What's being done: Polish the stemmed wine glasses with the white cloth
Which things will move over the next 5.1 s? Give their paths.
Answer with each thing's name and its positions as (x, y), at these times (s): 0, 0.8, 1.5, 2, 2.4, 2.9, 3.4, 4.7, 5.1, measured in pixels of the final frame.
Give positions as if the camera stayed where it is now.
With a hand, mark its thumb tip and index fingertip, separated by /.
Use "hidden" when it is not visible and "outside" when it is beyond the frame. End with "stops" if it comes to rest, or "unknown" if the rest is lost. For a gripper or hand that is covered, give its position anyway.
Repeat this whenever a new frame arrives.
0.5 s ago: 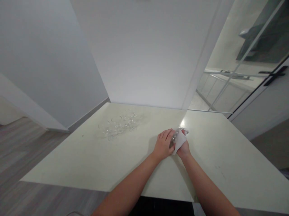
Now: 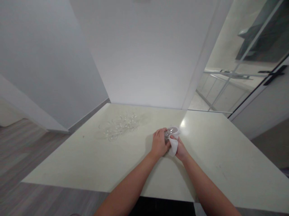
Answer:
white cloth: (174, 145) (177, 141) (180, 139) (179, 139) (179, 139) (179, 139) (180, 140) (178, 150) (180, 143)
clear stemmed wine glass: (170, 134) (174, 139) (174, 141) (175, 141) (175, 140) (175, 141) (174, 141) (171, 142) (169, 138)
left hand: (171, 141)/(167, 130) (174, 138)/(175, 141) (176, 140)/(176, 146) (175, 138)/(173, 148) (174, 137)/(175, 148) (174, 137)/(175, 148) (173, 136)/(175, 149) (174, 147)/(171, 136) (173, 143)/(167, 133)

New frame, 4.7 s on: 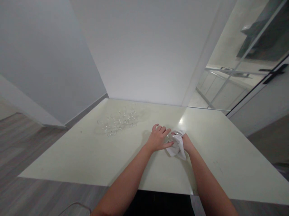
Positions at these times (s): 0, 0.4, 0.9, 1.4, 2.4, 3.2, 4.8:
white cloth: (177, 146) (179, 139) (175, 137) (177, 135) (178, 147) (178, 148) (179, 142)
clear stemmed wine glass: (170, 138) (169, 134) (165, 130) (166, 132) (173, 137) (171, 135) (170, 132)
left hand: (173, 143)/(171, 132) (172, 139)/(167, 129) (169, 133)/(163, 128) (170, 135)/(165, 129) (174, 144)/(172, 131) (173, 143)/(171, 130) (174, 139)/(169, 128)
right hand: (172, 135)/(172, 135) (179, 128)/(178, 130) (180, 134)/(177, 130) (193, 128)/(182, 124) (173, 137)/(171, 135) (173, 137)/(169, 135) (178, 129)/(172, 127)

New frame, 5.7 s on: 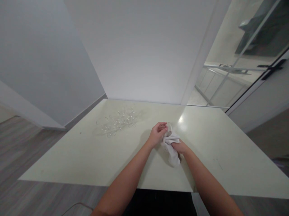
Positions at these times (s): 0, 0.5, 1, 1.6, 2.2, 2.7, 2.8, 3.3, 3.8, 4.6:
white cloth: (171, 148) (175, 151) (175, 146) (173, 147) (170, 137) (175, 129) (176, 129) (167, 145) (171, 153) (171, 152)
clear stemmed wine glass: (167, 131) (167, 133) (168, 131) (167, 130) (163, 126) (178, 141) (177, 139) (154, 118) (187, 117) (191, 118)
left hand: (169, 129)/(167, 124) (171, 136)/(171, 127) (173, 133)/(170, 125) (170, 128)/(166, 123) (166, 128)/(160, 118) (181, 148)/(181, 134) (180, 146)/(180, 132) (161, 116)/(152, 111) (194, 117)/(188, 108) (192, 123)/(189, 112)
right hand: (166, 141)/(163, 136) (167, 143)/(164, 142) (167, 142)/(164, 136) (166, 139)/(164, 136) (175, 127)/(170, 127) (173, 131)/(175, 131) (173, 131)/(174, 129) (164, 138)/(161, 136) (164, 140)/(160, 136) (165, 139)/(163, 138)

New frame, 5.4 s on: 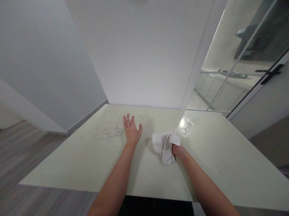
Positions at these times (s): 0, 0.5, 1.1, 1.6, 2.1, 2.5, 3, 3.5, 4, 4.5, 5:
white cloth: (165, 146) (164, 147) (166, 139) (168, 141) (170, 144) (168, 142) (165, 148) (167, 150) (170, 139) (173, 143) (170, 147)
clear stemmed wine glass: (128, 122) (130, 122) (149, 127) (164, 138) (163, 137) (162, 136) (160, 139) (160, 139) (167, 134) (174, 135) (160, 138)
left hand: (141, 125)/(135, 116) (139, 123)/(125, 117) (154, 129)/(148, 121) (164, 138)/(160, 138) (163, 139)/(161, 135) (158, 130)/(157, 137) (155, 129)/(154, 137) (159, 134)/(156, 137) (164, 136)/(160, 139) (160, 131)/(160, 135) (165, 138)/(163, 132)
right hand: (169, 137)/(163, 138) (167, 139)/(162, 139) (172, 136)/(167, 131) (170, 136)/(170, 133) (170, 136)/(171, 133) (167, 142)/(169, 133) (164, 144)/(165, 137) (167, 140)/(169, 135) (169, 139)/(174, 129) (169, 137)/(172, 134) unknown

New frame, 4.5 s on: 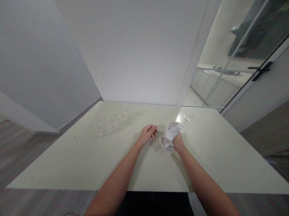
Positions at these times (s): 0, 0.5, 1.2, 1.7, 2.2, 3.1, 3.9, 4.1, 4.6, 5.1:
white cloth: (170, 139) (168, 143) (164, 149) (163, 148) (162, 145) (167, 137) (166, 150) (170, 134) (166, 147) (166, 148)
clear stemmed wine glass: (171, 131) (157, 134) (159, 133) (162, 133) (162, 132) (150, 124) (163, 132) (160, 129) (164, 137) (161, 138)
left hand: (158, 127)/(157, 132) (162, 135)/(160, 128) (161, 135)/(160, 124) (162, 135)/(161, 125) (163, 134)/(160, 126) (149, 123)/(146, 116) (166, 139)/(163, 124) (164, 136)/(160, 121) (166, 144)/(168, 129) (161, 142)/(163, 133)

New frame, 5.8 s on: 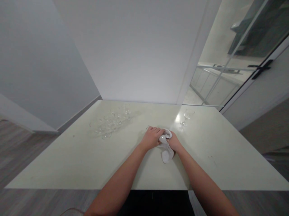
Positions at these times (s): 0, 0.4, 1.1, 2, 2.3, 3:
white cloth: (166, 148) (166, 143) (166, 159) (167, 164) (168, 163) hidden
clear stemmed wine glass: (161, 137) (162, 132) (166, 118) (187, 127) stops
left hand: (161, 140)/(164, 133) (165, 139)/(161, 129) (173, 121)/(167, 117) (187, 144)/(188, 134) (187, 143)/(188, 132) (174, 123)/(174, 121)
right hand: (164, 139)/(161, 135) (167, 134)/(163, 134) (158, 152)/(157, 153) (159, 157)/(154, 157) (160, 157)/(155, 157) unknown

